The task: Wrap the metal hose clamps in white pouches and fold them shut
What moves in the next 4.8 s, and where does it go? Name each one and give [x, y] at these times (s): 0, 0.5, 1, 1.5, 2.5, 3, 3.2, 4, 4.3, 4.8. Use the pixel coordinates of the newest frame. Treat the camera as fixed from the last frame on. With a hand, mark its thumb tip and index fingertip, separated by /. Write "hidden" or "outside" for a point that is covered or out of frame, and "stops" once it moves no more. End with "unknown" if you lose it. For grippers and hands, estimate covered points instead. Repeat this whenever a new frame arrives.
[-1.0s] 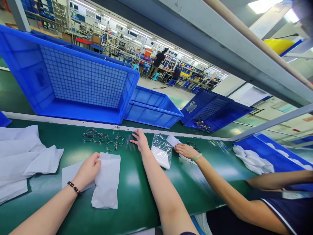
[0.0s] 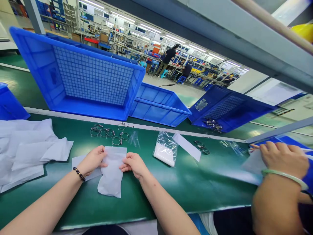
white pouch: [112, 172] [113, 179] [114, 179] [112, 181] [112, 179] stops
left hand: [110, 152]/[105, 154] [98, 178]/[103, 182] [103, 181]/[100, 173] [98, 185]/[98, 178] [97, 182]/[101, 176] [98, 181]/[103, 179] stops
right hand: [120, 159]/[125, 160] [127, 178]/[124, 180] [129, 180]/[124, 181] [128, 181]/[123, 183] [128, 182]/[122, 184] [126, 184]/[119, 186] [124, 186]/[119, 186] [115, 186]/[114, 167] [112, 186]/[112, 163] [112, 185]/[114, 159]

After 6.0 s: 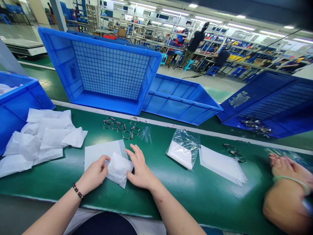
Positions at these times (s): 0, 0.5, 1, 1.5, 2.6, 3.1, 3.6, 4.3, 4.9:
white pouch: [119, 169] [119, 170] [89, 182] [56, 163] stops
metal hose clamp: [136, 131] [136, 131] [136, 131] [136, 131] [136, 131] [136, 131] [136, 131] [134, 126] [128, 132]
left hand: [107, 166]/[111, 162] [107, 170]/[111, 162] [76, 179]/[85, 163] [86, 154]/[88, 143] [140, 181]/[138, 184] unknown
right hand: [131, 172]/[125, 151] [127, 166]/[127, 150] [130, 161]/[131, 150] [132, 158]/[131, 149] [128, 150]/[127, 150] unknown

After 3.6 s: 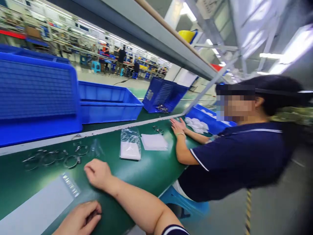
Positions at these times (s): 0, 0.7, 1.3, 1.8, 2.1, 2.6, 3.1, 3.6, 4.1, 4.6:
metal hose clamp: [71, 162] [71, 162] [70, 166] [77, 194] [71, 201] [71, 199] [71, 197] [70, 197] [71, 198] [85, 174]
metal hose clamp: [82, 150] [78, 153] [70, 165] [77, 197] [88, 173] [84, 180] [71, 193] [71, 202] [72, 202] [86, 173]
left hand: [100, 215]/[99, 223] [92, 227]/[98, 227] [92, 225]/[95, 228] [72, 185]/[80, 199] [78, 200]/[81, 186] [74, 186]/[76, 189] [69, 193]/[70, 178] [72, 197]/[74, 180] [71, 201]/[76, 186] [41, 186]/[47, 182]
right hand: [85, 170]/[83, 171] [81, 149]/[79, 146] [71, 173]/[70, 177] [78, 205]/[80, 207] [92, 179]/[90, 179] [85, 186]/[89, 189] [76, 197]/[76, 201] [74, 205]/[77, 206] [73, 210]/[75, 211] [86, 182]/[86, 182]

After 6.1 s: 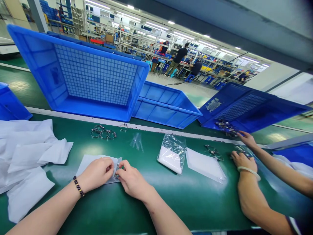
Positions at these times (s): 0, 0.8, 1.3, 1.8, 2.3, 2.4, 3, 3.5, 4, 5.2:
white pouch: [99, 170] [89, 173] [102, 161] [101, 175] [108, 166] [111, 164] [109, 172] [112, 170] [112, 173] [111, 173]
left hand: [112, 167]/[110, 173] [108, 159]/[107, 166] [103, 154]/[102, 162] [106, 156]/[105, 163] [103, 155]/[103, 162] [102, 155]/[102, 162] [107, 149]/[105, 155] [116, 162]/[119, 159] unknown
right hand: [121, 177]/[117, 177] [118, 186]/[110, 179] [110, 186]/[121, 154] [118, 175]/[120, 159] [119, 171]/[120, 172] [120, 170]/[121, 170] [118, 168]/[122, 166] [121, 166]/[122, 162] [121, 165]/[121, 159] [123, 160]/[125, 160]

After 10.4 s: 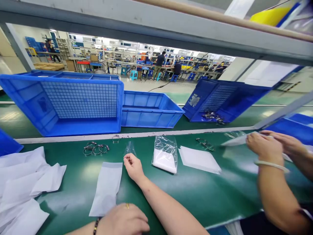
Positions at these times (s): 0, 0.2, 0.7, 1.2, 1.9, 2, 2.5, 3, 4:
clear adhesive backing strip: hidden hidden hidden hidden hidden hidden [107, 164] [119, 156] [128, 147]
left hand: [140, 227]/[150, 226] [114, 179]/[118, 179] [107, 167]/[103, 159] [105, 165]/[104, 166] [103, 167]/[104, 167] [103, 168]/[104, 168] [103, 169]/[106, 169] [102, 170]/[104, 166] [100, 167]/[104, 160]
right hand: [125, 159]/[123, 160] [123, 160]/[124, 163] [118, 171]/[121, 161] [122, 164]/[120, 159] [104, 165]/[103, 165] [105, 165]/[103, 165] [109, 162]/[107, 166] [124, 151]/[122, 154] [131, 146]/[130, 145]

